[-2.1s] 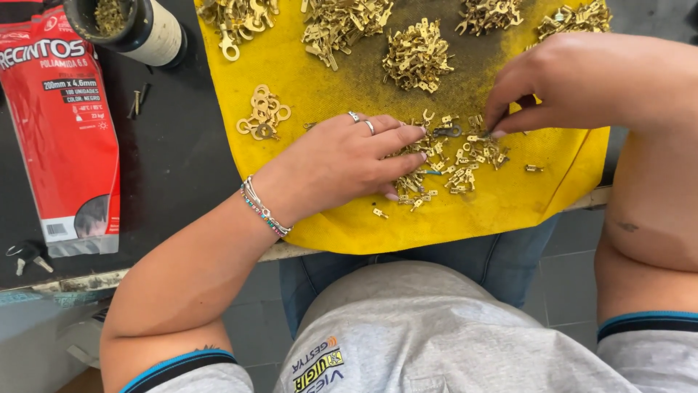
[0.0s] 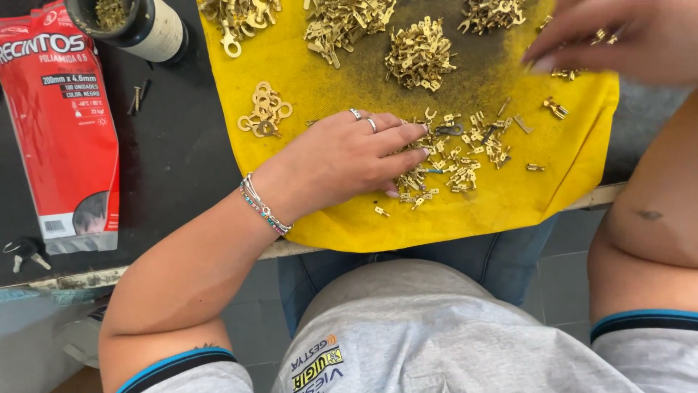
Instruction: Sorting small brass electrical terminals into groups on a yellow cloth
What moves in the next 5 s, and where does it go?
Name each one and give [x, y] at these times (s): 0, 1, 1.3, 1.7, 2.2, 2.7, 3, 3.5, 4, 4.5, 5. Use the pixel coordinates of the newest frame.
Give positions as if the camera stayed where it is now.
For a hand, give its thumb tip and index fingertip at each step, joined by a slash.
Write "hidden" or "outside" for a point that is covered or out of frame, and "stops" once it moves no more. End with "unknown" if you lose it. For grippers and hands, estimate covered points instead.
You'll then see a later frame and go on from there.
left hand: [396, 190]/[416, 155] [389, 142]/[393, 147] [378, 128]/[380, 146] [388, 174]/[400, 135] [391, 173]/[397, 117] [389, 181]/[411, 135] [388, 186]/[401, 147] [378, 142]/[388, 150] [388, 134]/[418, 132] [384, 134]/[417, 133] [394, 140]/[414, 135]

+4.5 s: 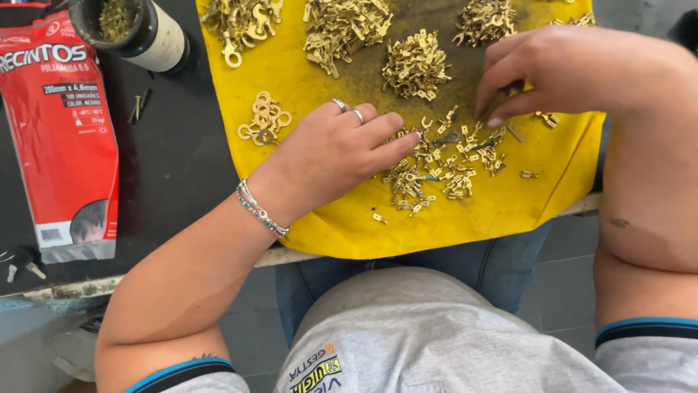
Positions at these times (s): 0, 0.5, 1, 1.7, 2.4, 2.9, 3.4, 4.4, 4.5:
small brass terminal: hidden [484, 132] [548, 76] hidden hidden hidden hidden hidden hidden
small brass terminal: hidden hidden hidden [488, 138] [539, 79] hidden hidden hidden hidden
left hand: [379, 142]/[411, 142] [389, 148]/[409, 143] [386, 147]/[409, 142] [381, 147]/[405, 147] [380, 145]/[407, 146] [382, 146]/[407, 146] [380, 145]/[404, 146] [385, 148]/[411, 147] [406, 168]/[414, 149]
right hand: [493, 126]/[481, 115] [489, 132]/[477, 131] [551, 79]/[546, 69] [502, 141]/[486, 133] [547, 80]/[541, 68] [570, 46]/[571, 36] [497, 162]/[483, 166] [477, 167]/[463, 169] [468, 160]/[454, 166]

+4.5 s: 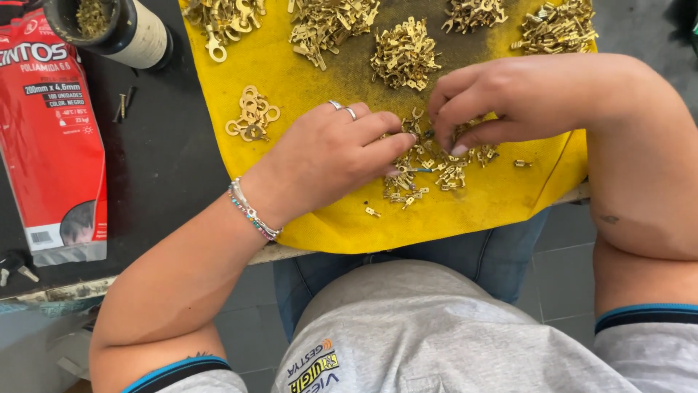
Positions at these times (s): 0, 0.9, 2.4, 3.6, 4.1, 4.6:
left hand: [395, 161]/[402, 141] [396, 143]/[391, 135] [377, 172]/[379, 137] [370, 205]/[370, 180] [369, 221]/[387, 187] [378, 218]/[403, 169]
right hand: [456, 151]/[444, 157] [431, 141]/[419, 136] [451, 167]/[439, 160] [456, 158]/[445, 146] [463, 154]/[449, 151] [477, 176]/[470, 177]

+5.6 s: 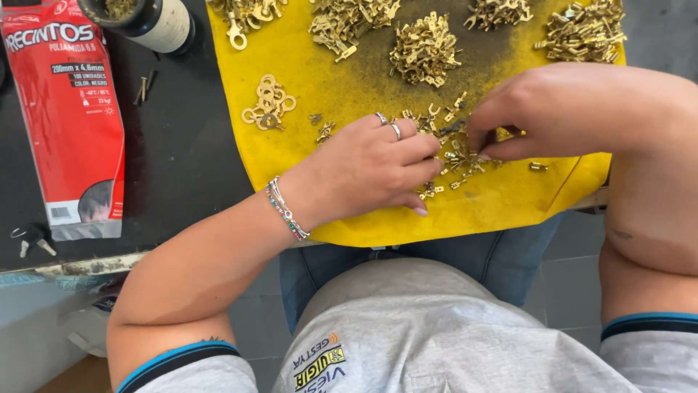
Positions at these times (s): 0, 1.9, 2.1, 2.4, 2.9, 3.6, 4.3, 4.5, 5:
left hand: [422, 214]/[422, 168] [503, 115]/[483, 122] [443, 162]/[434, 168] [438, 160]/[434, 167] [413, 95]/[403, 102] [433, 93]/[427, 98] [449, 139]/[451, 142] [445, 143]/[440, 150] [432, 139]/[440, 145]
right hand: [488, 159]/[480, 156] [533, 31]/[531, 20] [481, 111]/[469, 101] [477, 111]/[467, 107] [489, 102]/[476, 90] [500, 123]/[488, 123] [510, 103]/[503, 98] stops

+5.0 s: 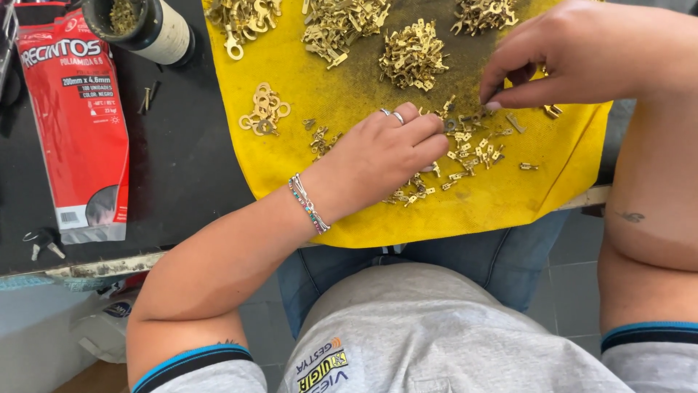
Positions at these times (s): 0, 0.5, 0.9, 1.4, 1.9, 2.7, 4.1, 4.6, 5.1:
small brass terminal: hidden hidden hidden hidden hidden hidden [431, 101] [456, 68] outside
left hand: [420, 145]/[428, 150] [420, 138]/[423, 147] [417, 136]/[424, 140] [411, 133]/[420, 138] [284, 139]/[300, 140] [307, 138]/[325, 135] [423, 123]/[413, 109] [426, 102]/[431, 86] outside
right hand: [496, 107]/[489, 103] [498, 106]/[489, 101] [498, 111]/[484, 105] [499, 109]/[485, 103] [504, 104]/[493, 97] [511, 96]/[503, 90] [444, 103]/[436, 95] [459, 65]/[472, 61] outside

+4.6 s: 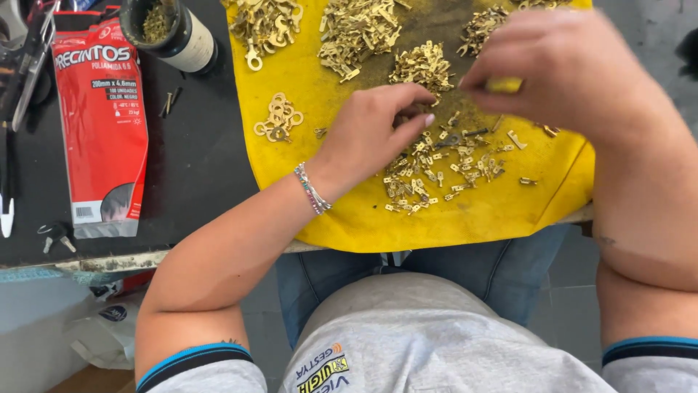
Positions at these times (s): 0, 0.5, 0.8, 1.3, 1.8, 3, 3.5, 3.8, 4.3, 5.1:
small brass terminal: [460, 87] outside outside hidden hidden hidden hidden hidden hidden hidden
left hand: [431, 118]/[436, 103] [499, 14]/[498, 6] [490, 13]/[481, 6] [433, 196]/[450, 152] [393, 146]/[392, 117] [409, 221]/[440, 174] [407, 165]/[416, 161] [404, 205]/[402, 176] [430, 202]/[426, 193] [425, 185]/[420, 193]
right hand: [463, 85]/[475, 81] outside outside [482, 83]/[471, 74] [466, 141]/[453, 138] [488, 141]/[478, 136] [473, 162]/[466, 162] [470, 180]/[462, 181] [472, 155]/[465, 152] [483, 151]/[471, 154]

